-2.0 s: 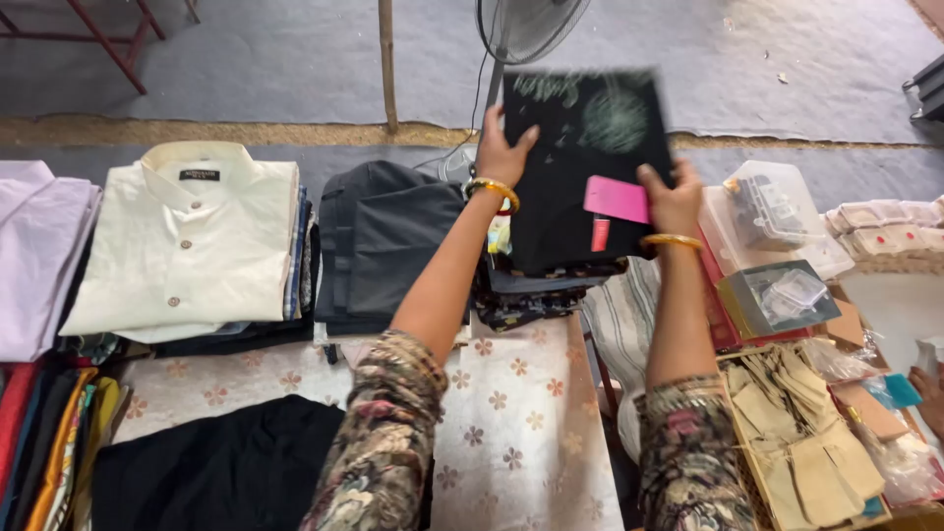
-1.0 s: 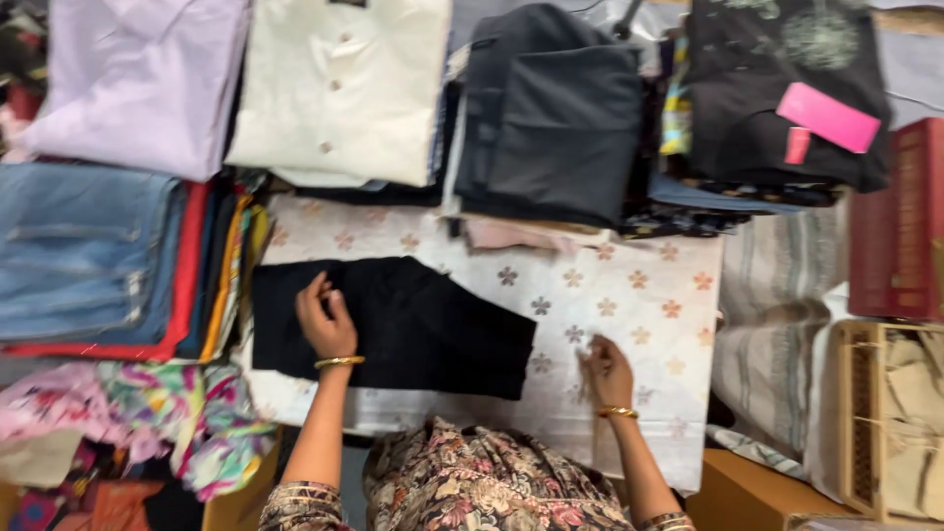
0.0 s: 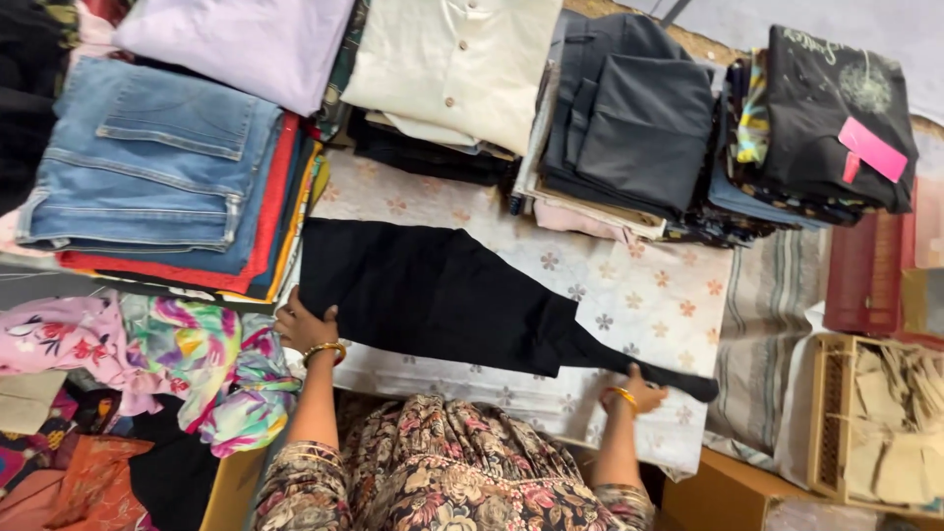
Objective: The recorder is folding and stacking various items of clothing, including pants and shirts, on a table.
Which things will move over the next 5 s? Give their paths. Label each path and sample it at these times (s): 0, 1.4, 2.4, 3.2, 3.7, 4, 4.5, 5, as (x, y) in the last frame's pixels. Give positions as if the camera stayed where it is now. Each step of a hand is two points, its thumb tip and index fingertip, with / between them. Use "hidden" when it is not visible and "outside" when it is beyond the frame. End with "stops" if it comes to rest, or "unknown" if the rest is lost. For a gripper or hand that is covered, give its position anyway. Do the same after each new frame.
black pants: (457, 298) (465, 299) (472, 292) (482, 296) (481, 300) (476, 290) (488, 292) (479, 293)
left hand: (335, 309)/(294, 286) (334, 307)/(304, 299) (325, 300)/(299, 294) (339, 304)/(311, 295) (336, 306)/(308, 294) (341, 299)/(308, 292) (333, 293)/(319, 296) (337, 286)/(312, 285)
right hand: (632, 365)/(664, 387) (706, 366)/(711, 349) (463, 341)/(450, 311) (480, 345)/(471, 323) (547, 308)/(540, 296) (706, 372)/(715, 376) outside (713, 379)/(736, 392)

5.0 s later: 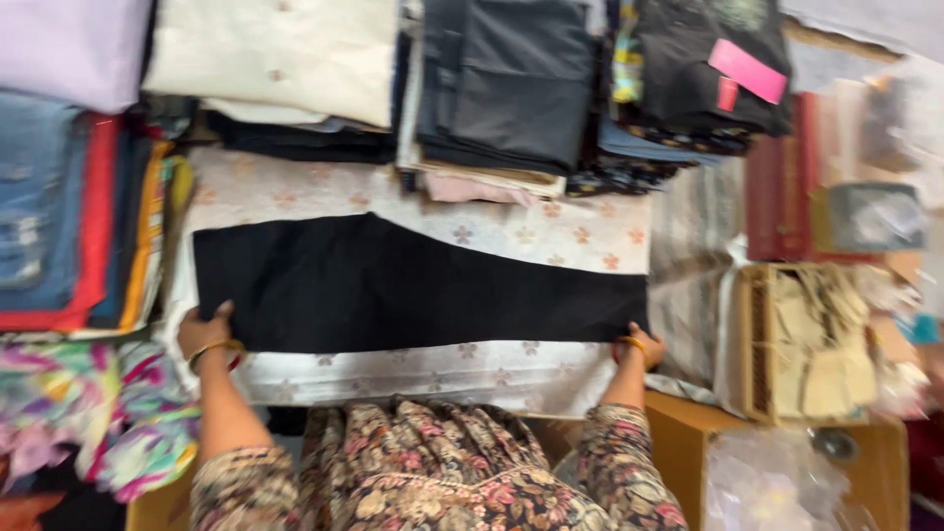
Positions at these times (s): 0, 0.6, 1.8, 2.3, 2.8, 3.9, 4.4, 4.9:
black pants: (386, 286) (403, 262) (388, 291) (392, 292) (376, 307) (345, 263) (351, 262) (332, 270)
left hand: (224, 306)/(195, 310) (164, 227)/(158, 227) (342, 298)/(332, 263) (388, 288)/(382, 254) (265, 274)/(241, 241) (351, 313)/(355, 308) (360, 310)/(354, 305) (378, 271)/(404, 276)
right hand: (630, 327)/(652, 335) (669, 254)/(672, 258) (467, 316)/(475, 280) (429, 323)/(431, 287) (579, 305)/(606, 290) (604, 301)/(614, 312) (592, 303)/(610, 307) (428, 320)/(437, 294)

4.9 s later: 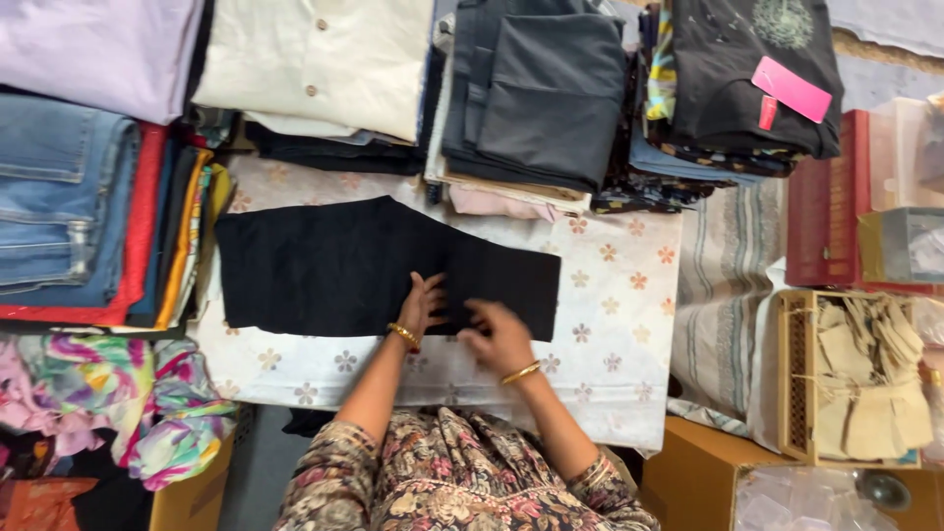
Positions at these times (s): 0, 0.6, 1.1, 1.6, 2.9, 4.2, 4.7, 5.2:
black pants: (381, 271) (384, 275) (448, 285) (482, 299) (475, 299) (464, 303) (461, 305) (408, 301)
left hand: (424, 275)/(449, 280) (355, 279)/(337, 266) (418, 300)/(401, 280) (438, 319)/(422, 296) (394, 311)/(371, 295) (401, 312)/(366, 287) (400, 316)/(385, 288) (357, 296)/(387, 288)
right hand: (470, 326)/(481, 301) (498, 299)/(517, 284) (554, 299)/(565, 288) (538, 319)/(564, 295) (471, 324)/(490, 292) (558, 327)/(585, 309) (554, 326)/(564, 329) (399, 351)/(403, 318)

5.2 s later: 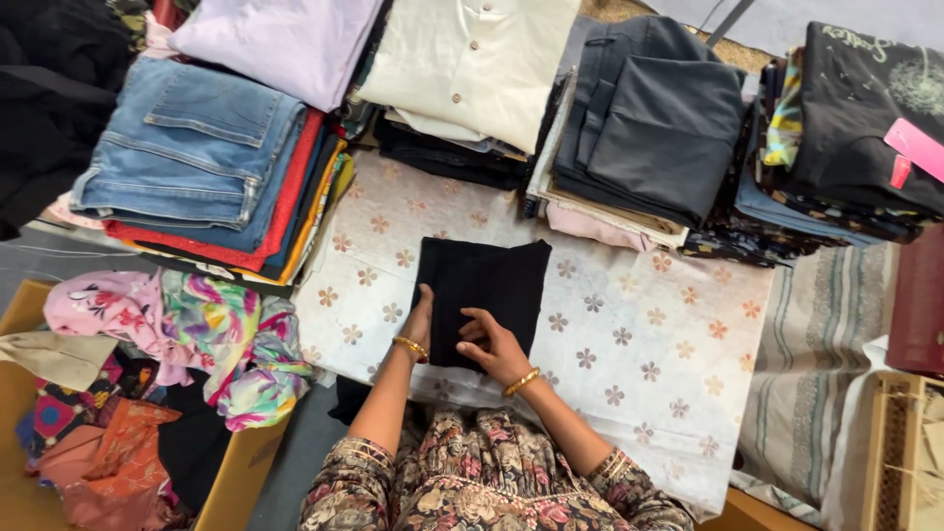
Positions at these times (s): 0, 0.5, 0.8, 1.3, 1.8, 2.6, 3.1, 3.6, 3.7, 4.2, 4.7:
black pants: (479, 299) (478, 298) (478, 287) (476, 303) (476, 303) (502, 292) (501, 277) (502, 277) (500, 278) (536, 278) (679, 144)
left hand: (433, 286)/(459, 287) (433, 293)/(421, 273) (433, 284)/(437, 262) (453, 292)/(440, 256) (444, 268)/(435, 245) (453, 320)/(434, 302) (455, 303)/(441, 285) (466, 317)/(457, 291) (468, 316)/(455, 284) (485, 315)/(473, 262) (633, 223)/(592, 170)
right hand: (466, 341)/(474, 312) (465, 337)/(477, 298) (463, 328)/(471, 294) (493, 310)/(508, 281) (497, 309)/(515, 279) (547, 300)/(574, 284) (529, 318)/(542, 287) (541, 315)/(540, 295) (545, 312)/(540, 296) (574, 342)/(585, 297) (752, 192)/(783, 126)

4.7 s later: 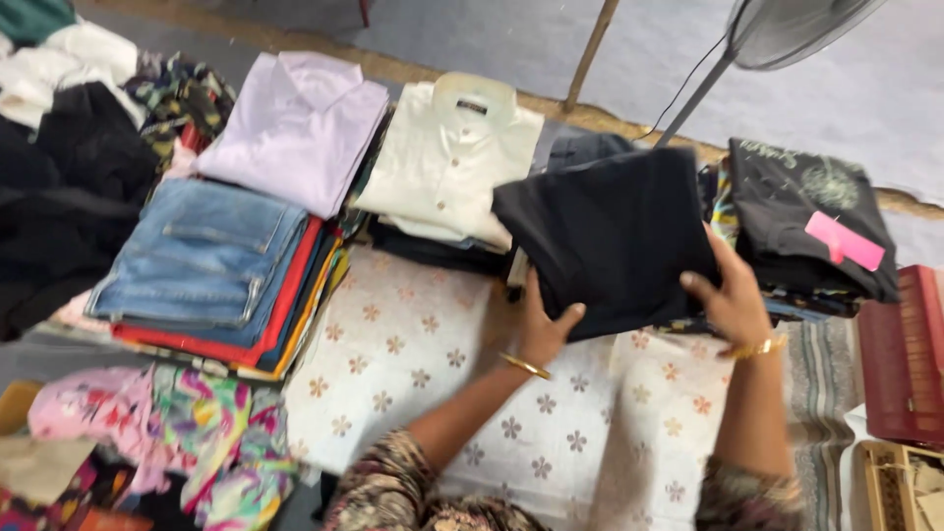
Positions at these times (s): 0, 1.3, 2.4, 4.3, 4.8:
black pants: (612, 240) (610, 198) stops
beige garment: (37, 466) (37, 466) (37, 466) (76, 412) outside
left hand: (584, 309)/(544, 263) (558, 187)/(564, 161) (403, 418)/(403, 386) (68, 405)/(72, 400) outside
right hand: (678, 279)/(691, 225) (654, 222)/(684, 192) (503, 399)/(512, 357) unknown

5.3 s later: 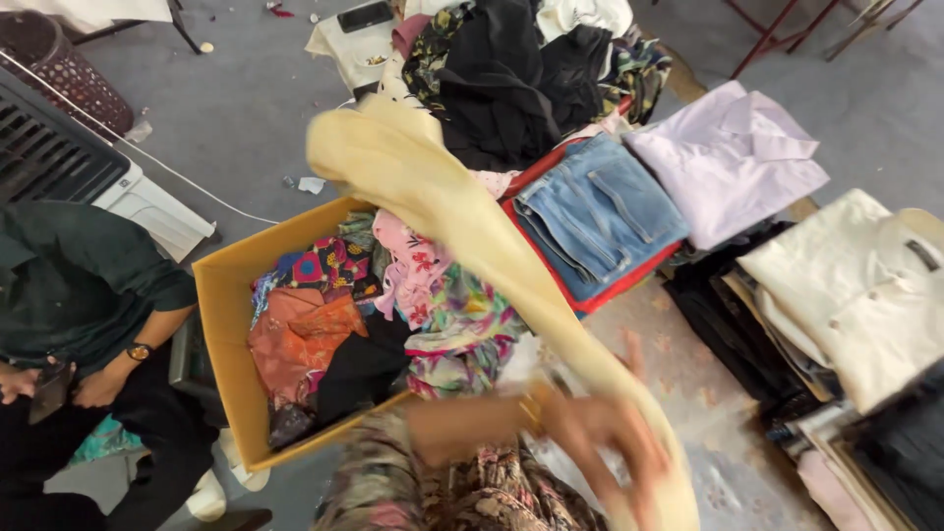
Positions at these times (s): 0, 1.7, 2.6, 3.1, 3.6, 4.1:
beige garment: (479, 243) outside (661, 485) (668, 499) (676, 489) (711, 493)
left hand: (586, 461)/(621, 440) outside (541, 390)/(516, 356) (511, 398)/(523, 362) (629, 353)/(623, 314) (617, 328)/(623, 312)

